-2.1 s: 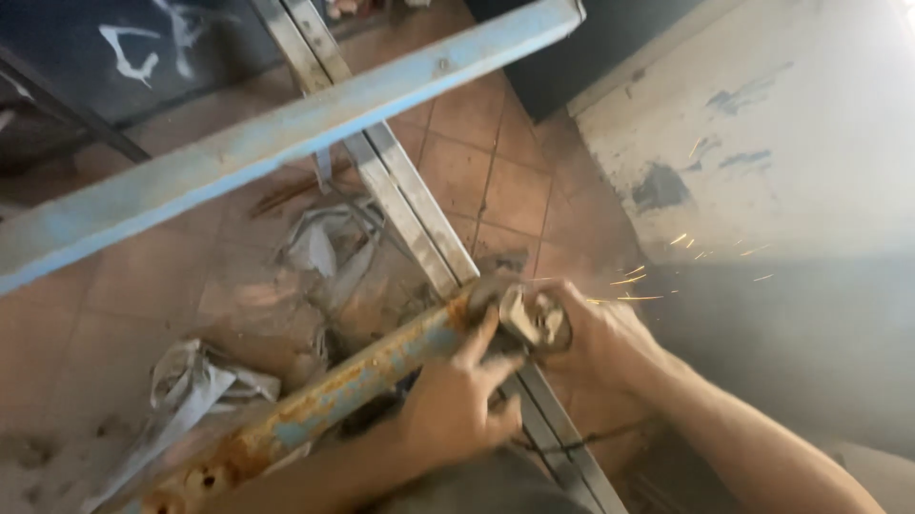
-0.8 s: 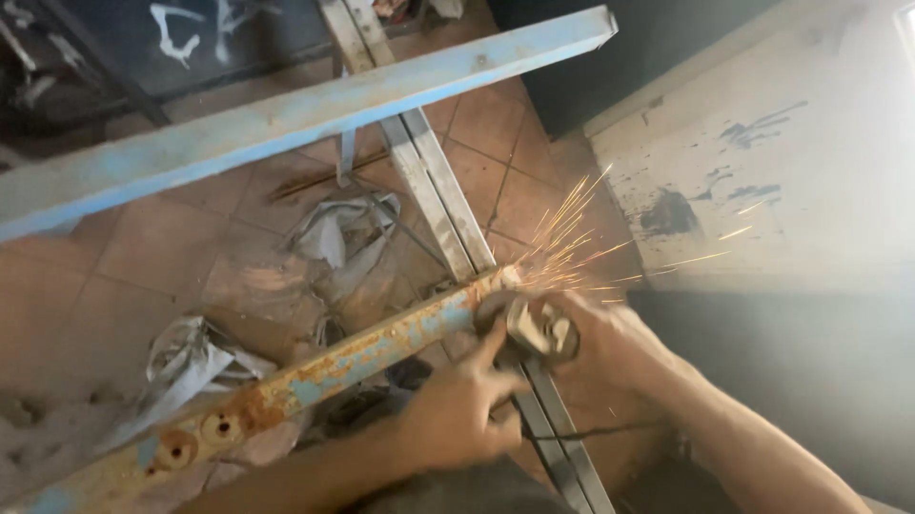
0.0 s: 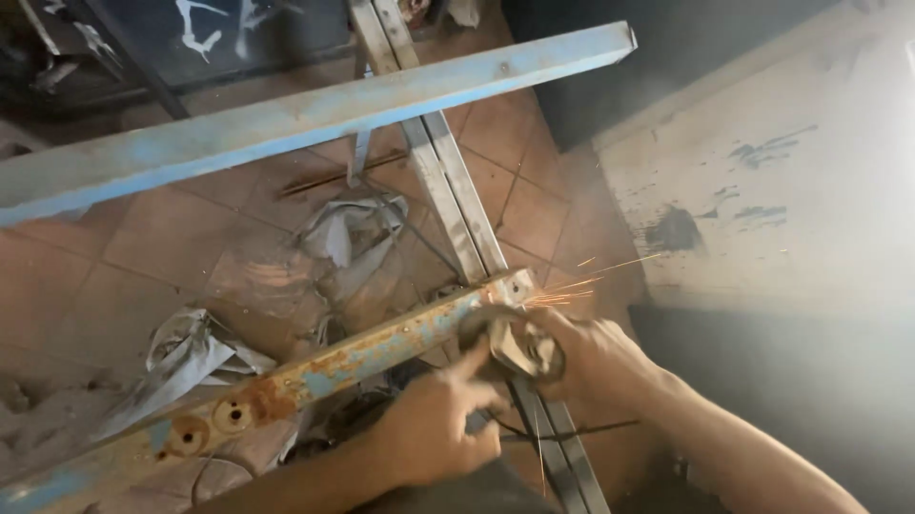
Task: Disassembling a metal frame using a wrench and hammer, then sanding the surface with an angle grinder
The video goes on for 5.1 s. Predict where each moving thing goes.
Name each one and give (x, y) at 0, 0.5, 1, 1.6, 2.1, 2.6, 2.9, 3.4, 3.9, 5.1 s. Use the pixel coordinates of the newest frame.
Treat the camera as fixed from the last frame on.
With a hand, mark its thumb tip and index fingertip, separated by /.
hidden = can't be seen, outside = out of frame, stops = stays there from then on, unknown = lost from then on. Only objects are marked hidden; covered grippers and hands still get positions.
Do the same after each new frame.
angle grinder: (523, 347) (557, 361) (469, 352) (446, 350) (450, 355) (469, 371) (416, 361) (358, 389) (338, 407) (300, 398)
rusty blue metal bar with holes: (269, 398) (269, 398) (269, 398) (269, 398) (269, 398) (269, 398) (177, 411) (181, 413) (175, 418) (125, 425)
left hand: (492, 427)/(502, 420) (501, 461)/(524, 439) (421, 393)/(340, 317) (433, 382)/(349, 296) (435, 389)/(354, 295) (381, 393)/(328, 333) (235, 440)/(152, 419) (94, 450)/(80, 467) (48, 460)/(58, 486) outside
right hand: (544, 384)/(525, 317) (579, 408)/(551, 328) (492, 392)/(462, 319) (471, 399)/(447, 322) (468, 407)/(448, 331) (492, 418)/(455, 337) (456, 400)/(414, 329) (387, 434)/(347, 357) (365, 455)/(329, 374) (340, 450)/(306, 373)

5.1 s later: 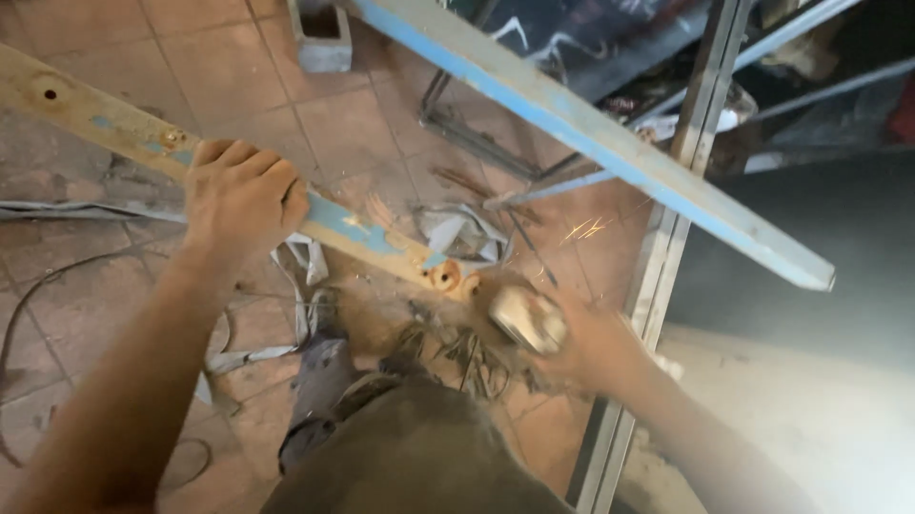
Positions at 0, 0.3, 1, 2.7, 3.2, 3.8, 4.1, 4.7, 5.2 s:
angle grinder: (526, 318) (520, 335) (589, 373) (635, 417) (663, 397) (356, 291) (304, 279) (359, 290) (375, 271)
rusty blue metal bar with holes: (350, 233) (338, 230) (386, 267) (396, 326) (452, 291) (359, 259) (365, 263) (367, 265) (349, 262)
left hand: (297, 174)/(285, 195) (289, 180)/(276, 197) (316, 229)/(289, 207) (262, 281)/(297, 262) (341, 280)/(380, 223) (97, 141)/(136, 131) (72, 173)/(114, 141) (68, 174)/(119, 143) (62, 179)/(118, 139)
right hand: (529, 375)/(542, 306) (516, 378)/(531, 309) (568, 409)/(598, 367) (598, 417)/(639, 423) (630, 395)/(653, 414) (313, 302)/(390, 308) (269, 293)/(344, 294) (313, 308)/(391, 308) (318, 272)/(387, 291)

